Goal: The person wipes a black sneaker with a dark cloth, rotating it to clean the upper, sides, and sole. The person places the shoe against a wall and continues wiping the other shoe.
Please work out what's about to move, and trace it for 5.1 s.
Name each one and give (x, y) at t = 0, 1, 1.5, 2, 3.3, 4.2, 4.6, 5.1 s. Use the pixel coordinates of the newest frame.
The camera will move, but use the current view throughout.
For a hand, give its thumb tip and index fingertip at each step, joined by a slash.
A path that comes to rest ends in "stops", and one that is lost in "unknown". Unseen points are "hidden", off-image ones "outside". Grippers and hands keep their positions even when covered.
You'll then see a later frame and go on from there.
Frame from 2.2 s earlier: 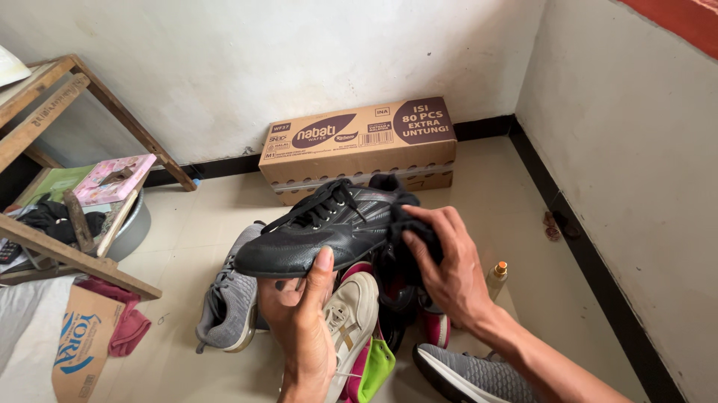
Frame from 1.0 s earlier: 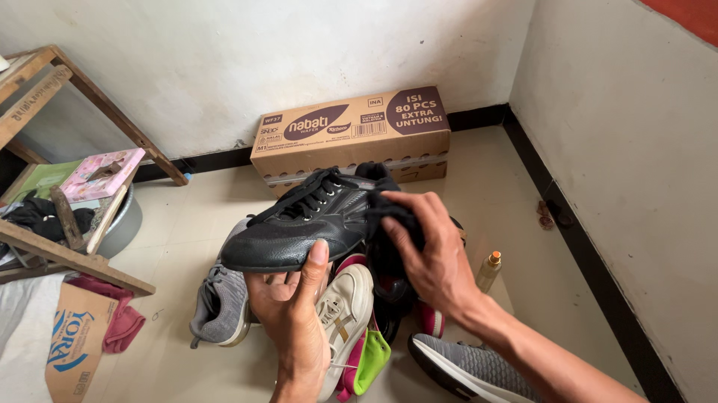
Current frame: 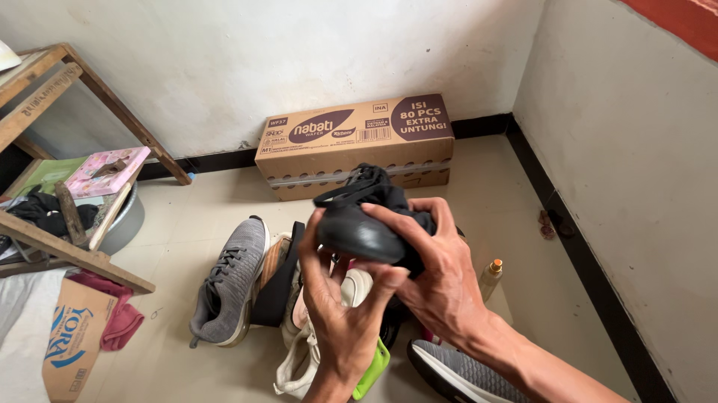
black sneaker: (362, 218) (321, 207) (306, 212) (312, 214) (308, 227) (339, 218) (366, 170) (316, 137)
dark cloth: (413, 229) (437, 240) (398, 228) (448, 219) (400, 232) (430, 254) (434, 202) (356, 146)
left hand: (398, 276)/(322, 214) (310, 223)/(315, 216) (334, 227)/(307, 205) (334, 228)/(288, 206) (335, 227)/(292, 208) (358, 237)/(344, 215) (334, 208)/(289, 179) (319, 191)/(283, 159)
right hand: (364, 267)/(373, 205) (436, 212)/(428, 186) (394, 238)/(392, 205) (440, 211)/(438, 188) (394, 253)/(392, 221) (420, 183)/(402, 206) (427, 141)/(419, 155) (342, 93)/(345, 99)

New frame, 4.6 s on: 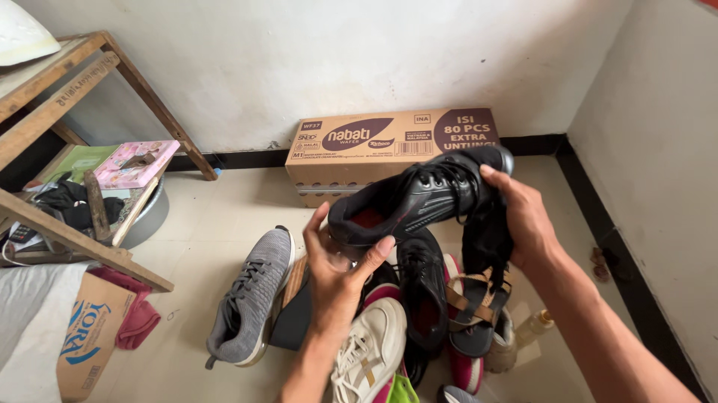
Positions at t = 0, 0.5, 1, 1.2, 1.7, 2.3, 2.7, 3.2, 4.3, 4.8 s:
black sneaker: (417, 198) (360, 153) (306, 104) (297, 103) (291, 87) (302, 95) (307, 97) (307, 97) (307, 92) (308, 90)
dark cloth: (486, 237) (401, 167) (338, 160) (331, 161) (332, 160) (336, 160) stops
left hand: (385, 241)/(334, 202) (359, 213)/(324, 174) (321, 154)/(287, 137) (315, 148)/(282, 135) (313, 134)/(277, 124) (320, 145)/(282, 125) (319, 149)/(292, 126) (321, 152)/(294, 130) (343, 166)/(290, 136) (338, 165)/(291, 138)
right hand: (485, 171)/(472, 184) (392, 109)/(393, 115) (327, 121)/(329, 115) (318, 128)/(317, 119) (310, 135)/(319, 125) (309, 137)/(321, 122) (322, 138)/(333, 109) (320, 136)/(329, 109) stops

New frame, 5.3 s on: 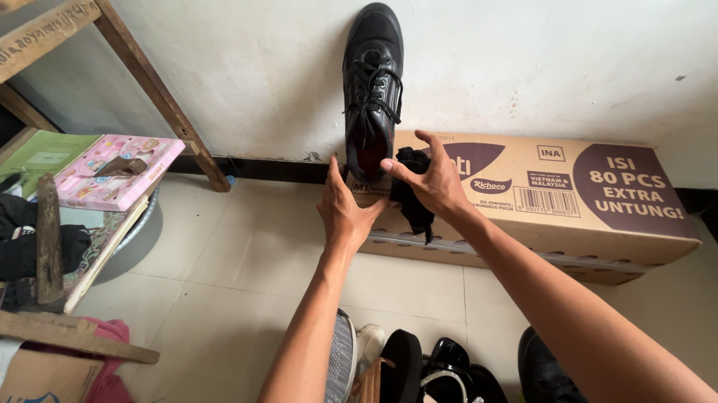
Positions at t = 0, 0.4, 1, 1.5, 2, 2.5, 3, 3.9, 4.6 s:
black sneaker: (372, 92) (368, 103) (369, 98) (384, 125) stops
black sneaker: (544, 369) (544, 369) (544, 369) (544, 369) (544, 369) (544, 369) (473, 377) (510, 383) outside
dark cloth: (412, 196) (409, 203) (395, 203) (427, 202) (482, 218) (566, 284) outside outside outside
left hand: (393, 200)/(329, 158) (387, 180)/(330, 147) (375, 178)/(334, 138) (390, 198)/(319, 153) (400, 214)/(333, 178) (471, 325)/(454, 304) outside outside outside
right hand: (385, 166)/(421, 133) (389, 166)/(409, 146) (374, 163)/(387, 140) (436, 148)/(435, 155) (482, 194)/(475, 198) (588, 250)/(568, 253) (659, 397)/(657, 378) outside outside

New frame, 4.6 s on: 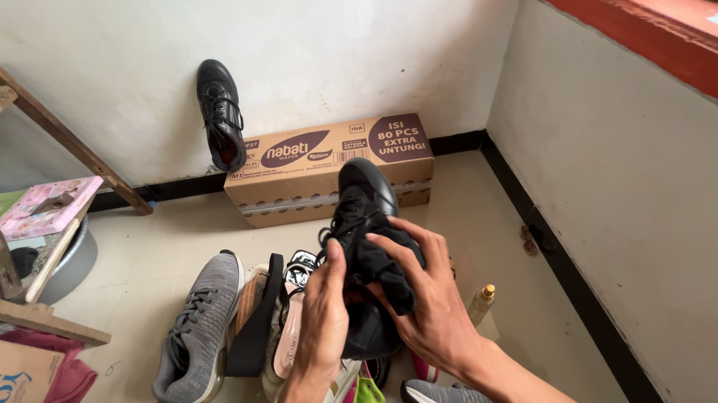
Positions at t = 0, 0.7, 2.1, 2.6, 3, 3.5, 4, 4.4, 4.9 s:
black sneaker: (365, 252) (372, 264) (379, 268) (396, 247) (393, 221) (326, 215) (338, 224) (332, 220) (329, 222)
dark cloth: (387, 263) (403, 230) (471, 267) (502, 228) (516, 206) (459, 209) (471, 173) (391, 243) (386, 264)
left hand: (328, 251)/(355, 267) (344, 255)/(371, 282) (381, 261)/(377, 303) (399, 236)/(382, 254) (416, 291)/(380, 257) (317, 260)/(313, 248) (338, 267)/(328, 263) (337, 262)/(327, 261) (336, 266)/(322, 257)
right hand: (373, 291)/(372, 237) (392, 244)/(389, 205) (449, 277)/(463, 234) (464, 204)/(427, 214) (489, 172)/(440, 182) (463, 190)/(458, 196) (448, 178)/(472, 147) (378, 281)/(382, 237) (362, 309)/(392, 227)

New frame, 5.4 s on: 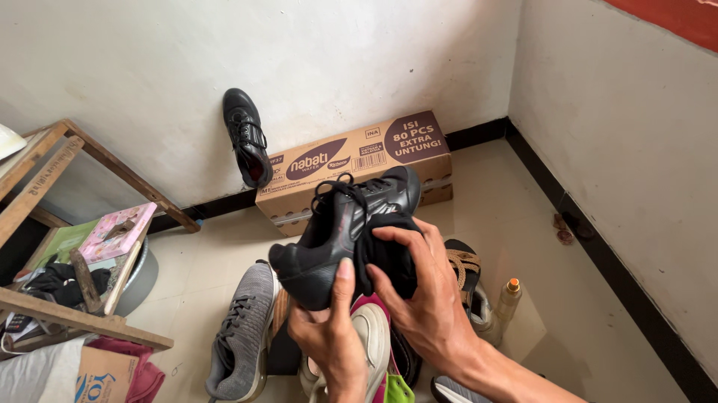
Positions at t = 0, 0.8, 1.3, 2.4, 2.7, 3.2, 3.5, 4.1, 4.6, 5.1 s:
black sneaker: (342, 233) (342, 236) (334, 238) (325, 234) (308, 239) (304, 238) (297, 236) (291, 239) (275, 250) (268, 255)
dark cloth: (389, 255) (430, 198) (395, 221) (352, 245) (417, 204) (368, 239) (423, 206) (408, 221) (391, 223) (363, 235)
left hand: (341, 269)/(330, 260) (331, 273)/(323, 260) (327, 270)/(323, 264) (299, 282)/(291, 261) (268, 285)/(265, 257) (260, 281)/(272, 253) (233, 281)/(266, 251) (232, 278)/(260, 250) (302, 271)/(294, 244) (291, 273)/(287, 251)
right hand: (373, 271)/(385, 228) (430, 194)/(430, 173) (389, 245)/(399, 187) (363, 276)/(336, 232) (419, 215)/(410, 179) (374, 275)/(349, 232) (418, 211)/(417, 177) (403, 214)/(401, 183) (384, 222)/(382, 190) (369, 260)/(356, 223)

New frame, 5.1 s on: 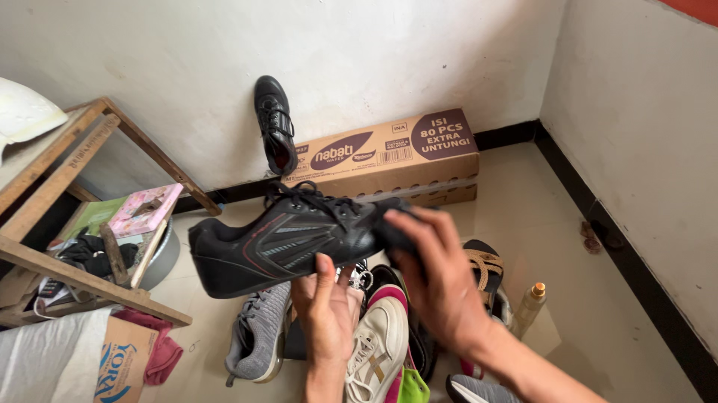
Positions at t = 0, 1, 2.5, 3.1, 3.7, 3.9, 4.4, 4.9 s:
black sneaker: (297, 241) (305, 237) (308, 235) (326, 231) (309, 239) (314, 241) (310, 244) (313, 250)
dark cloth: (398, 227) (437, 221) (395, 248) (375, 231) (401, 246) (374, 260) (438, 242) (387, 251)
left hand: (320, 261)/(315, 239) (318, 263)/(322, 235) (330, 261)/(328, 236) (361, 271)/(350, 245) (326, 256)/(326, 238) (332, 259)/(326, 242) (310, 265)/(324, 247) (306, 271)/(322, 246)
right hand: (402, 253)/(393, 214) (434, 229)/(426, 196) (396, 264)/(379, 228) (377, 250)/(360, 211) (401, 276)/(384, 236) (378, 295)/(352, 255) (432, 248)/(425, 216) (396, 285)/(371, 246)

